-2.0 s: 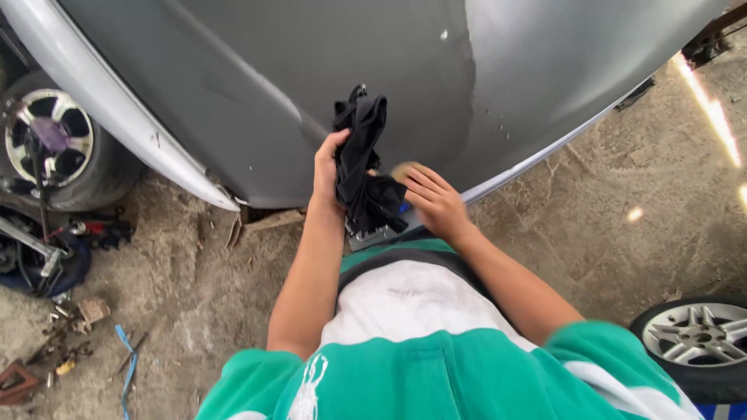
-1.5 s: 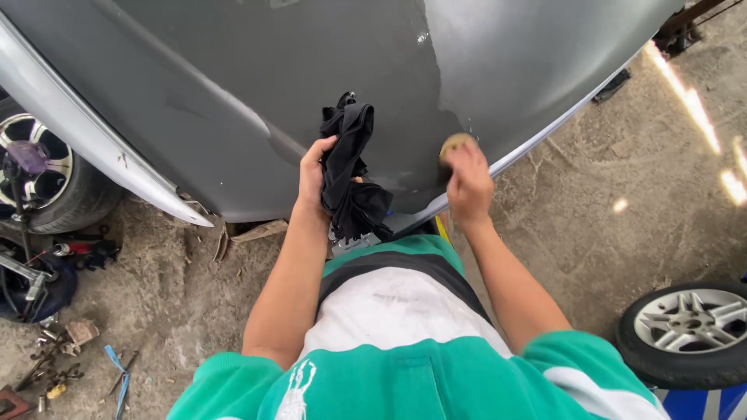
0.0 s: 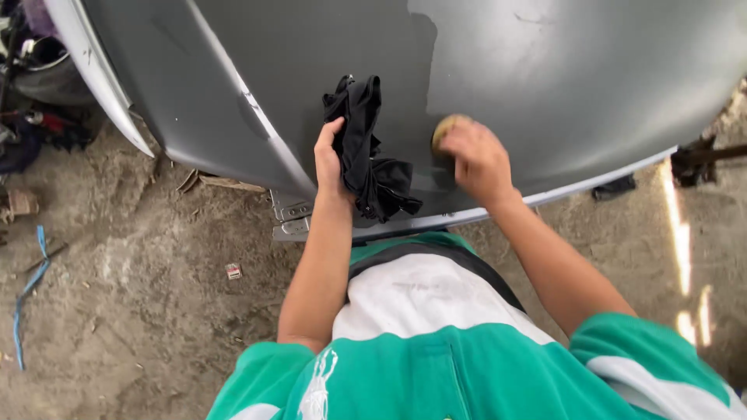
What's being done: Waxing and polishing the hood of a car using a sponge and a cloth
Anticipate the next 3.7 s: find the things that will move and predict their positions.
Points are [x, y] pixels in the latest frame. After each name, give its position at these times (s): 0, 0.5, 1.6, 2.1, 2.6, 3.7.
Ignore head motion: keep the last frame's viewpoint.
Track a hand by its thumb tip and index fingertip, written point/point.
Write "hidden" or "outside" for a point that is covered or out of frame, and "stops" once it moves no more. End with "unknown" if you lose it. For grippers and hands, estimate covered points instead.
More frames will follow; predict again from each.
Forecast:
black cloth: [364, 152] [387, 143] [318, 86] outside outside [333, 80]
round yellow sponge: [451, 134] [412, 75] [292, 116] [209, 13] outside [243, 12]
left hand: [347, 122]/[358, 121] [358, 123]/[375, 118] [277, 68]/[286, 57] [239, 32]/[230, 13] outside [256, 19]/outside
right hand: [450, 144]/[433, 143] [432, 90]/[412, 95] [338, 79]/[330, 74] outside outside [351, 63]/[343, 73]

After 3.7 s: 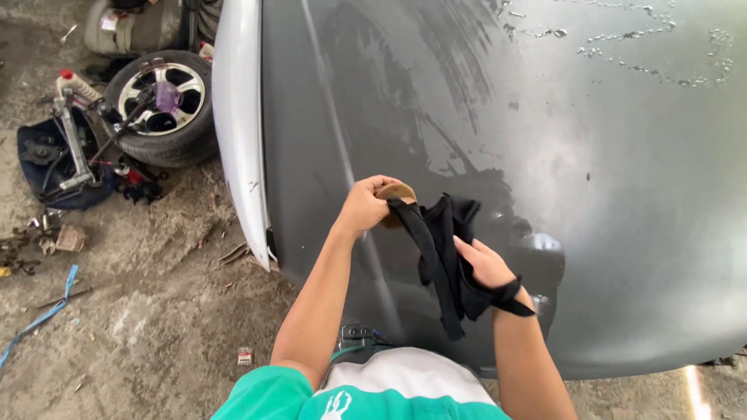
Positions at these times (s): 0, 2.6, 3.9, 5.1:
black cloth: [449, 254] [398, 179] [459, 171] [513, 230]
right hand: [461, 240]/[451, 244] [405, 177]/[395, 167] [482, 188]/[465, 169] [530, 240]/[525, 227]

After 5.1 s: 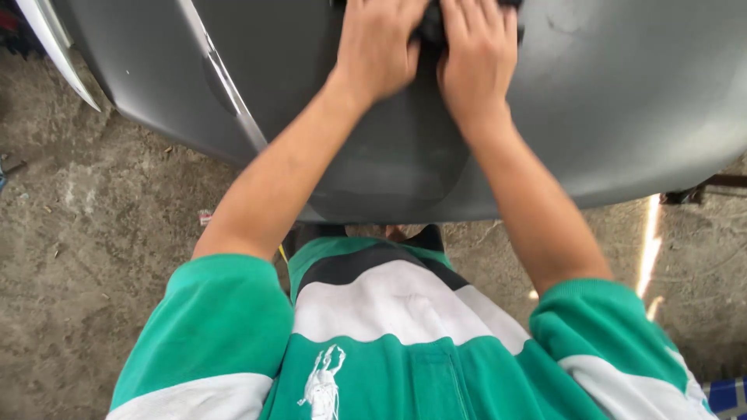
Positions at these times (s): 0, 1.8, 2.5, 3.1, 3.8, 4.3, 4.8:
black cloth: [430, 23] [360, 104] [424, 215] [355, 212] [331, 220] [308, 189] [264, 53]
right hand: [453, 38]/[447, 16] [372, 127]/[369, 97] [422, 237]/[439, 226] [349, 241]/[354, 231] [340, 233]/[345, 220] [338, 174]/[368, 145] outside

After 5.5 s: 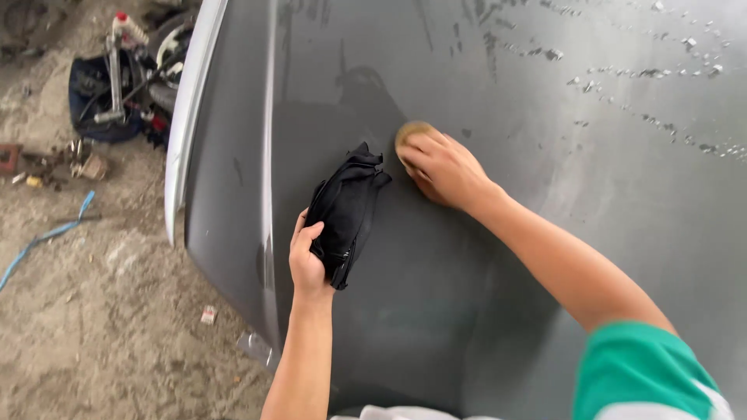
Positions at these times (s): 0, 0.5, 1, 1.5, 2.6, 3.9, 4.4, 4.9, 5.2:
black cloth: [345, 215] [361, 196] [383, 148] [399, 83] [399, 86] [405, 87] [420, 82] [424, 88] [429, 89]
round yellow sponge: [416, 141] [435, 201] [505, 75] [461, 89] [461, 36] [435, 40] outside outside outside
left hand: [324, 228]/[327, 212] [331, 201]/[339, 190] [371, 143]/[364, 138] [383, 85]/[364, 91] [388, 93]/[379, 89] [393, 97]/[384, 94] [427, 109]/[412, 100] [430, 112]/[416, 102] [433, 117]/[420, 107]
right hand: [411, 169]/[403, 152] [428, 216]/[427, 207] [490, 91]/[491, 98] [462, 106]/[457, 102] [479, 71]/[459, 62] [462, 45]/[436, 42] outside outside outside

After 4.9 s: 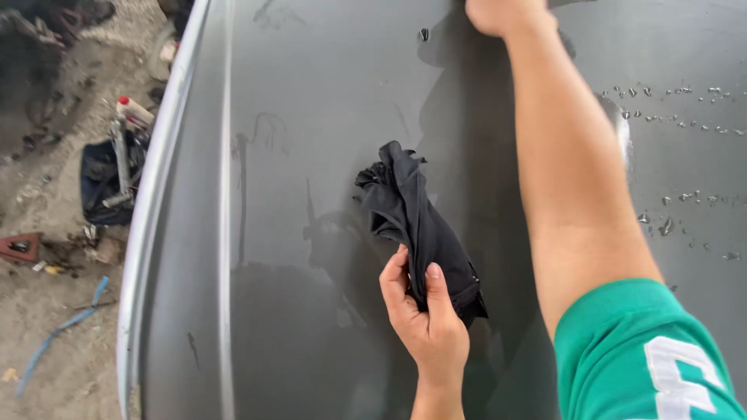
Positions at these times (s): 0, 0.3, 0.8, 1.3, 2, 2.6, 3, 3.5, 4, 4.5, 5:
black cloth: [420, 231] [426, 234] [421, 233] [429, 229] [511, 207] [529, 211] [530, 202] [536, 202] [525, 198] stops
round yellow sponge: [484, 21] [476, 30] [517, 44] [556, 58] [644, 87] [728, 115] [636, 72] [643, 79] [661, 148] [687, 184] outside
left hand: [430, 269]/[409, 249] [436, 277]/[417, 257] [435, 272]/[414, 255] [440, 272]/[422, 253] [508, 285]/[521, 253] [530, 283]/[553, 255] [524, 274]/[552, 247] [519, 269]/[548, 244] [514, 269]/[544, 245] [515, 265]/[543, 242] [514, 269]/[539, 240]
right hand: [474, 0]/[489, 11] [470, 45]/[463, 51] [605, 21]/[614, 39] [561, 69]/[561, 43] [560, 215]/[537, 186] [667, 136]/[658, 129] [619, 90]/[612, 75] [609, 96]/[601, 96] [636, 188]/[640, 155] [676, 213]/[688, 173] outside

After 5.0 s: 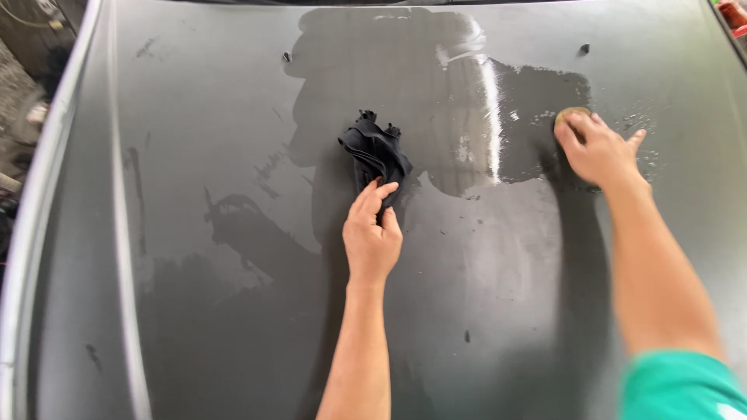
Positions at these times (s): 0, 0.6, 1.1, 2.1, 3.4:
black cloth: [375, 154] [369, 153] [342, 168] [417, 159] [407, 158]
round yellow sponge: [573, 124] [441, 182] [453, 173] [572, 180] [646, 201]
left hand: [382, 212]/[392, 186] [375, 206]/[386, 184] [333, 198]/[336, 177] [408, 209]/[427, 193] [404, 201]/[414, 199]
right hand: [550, 133]/[539, 132] [431, 217]/[436, 177] [412, 204]/[423, 174] [547, 185]/[535, 176] [647, 210]/[628, 213]

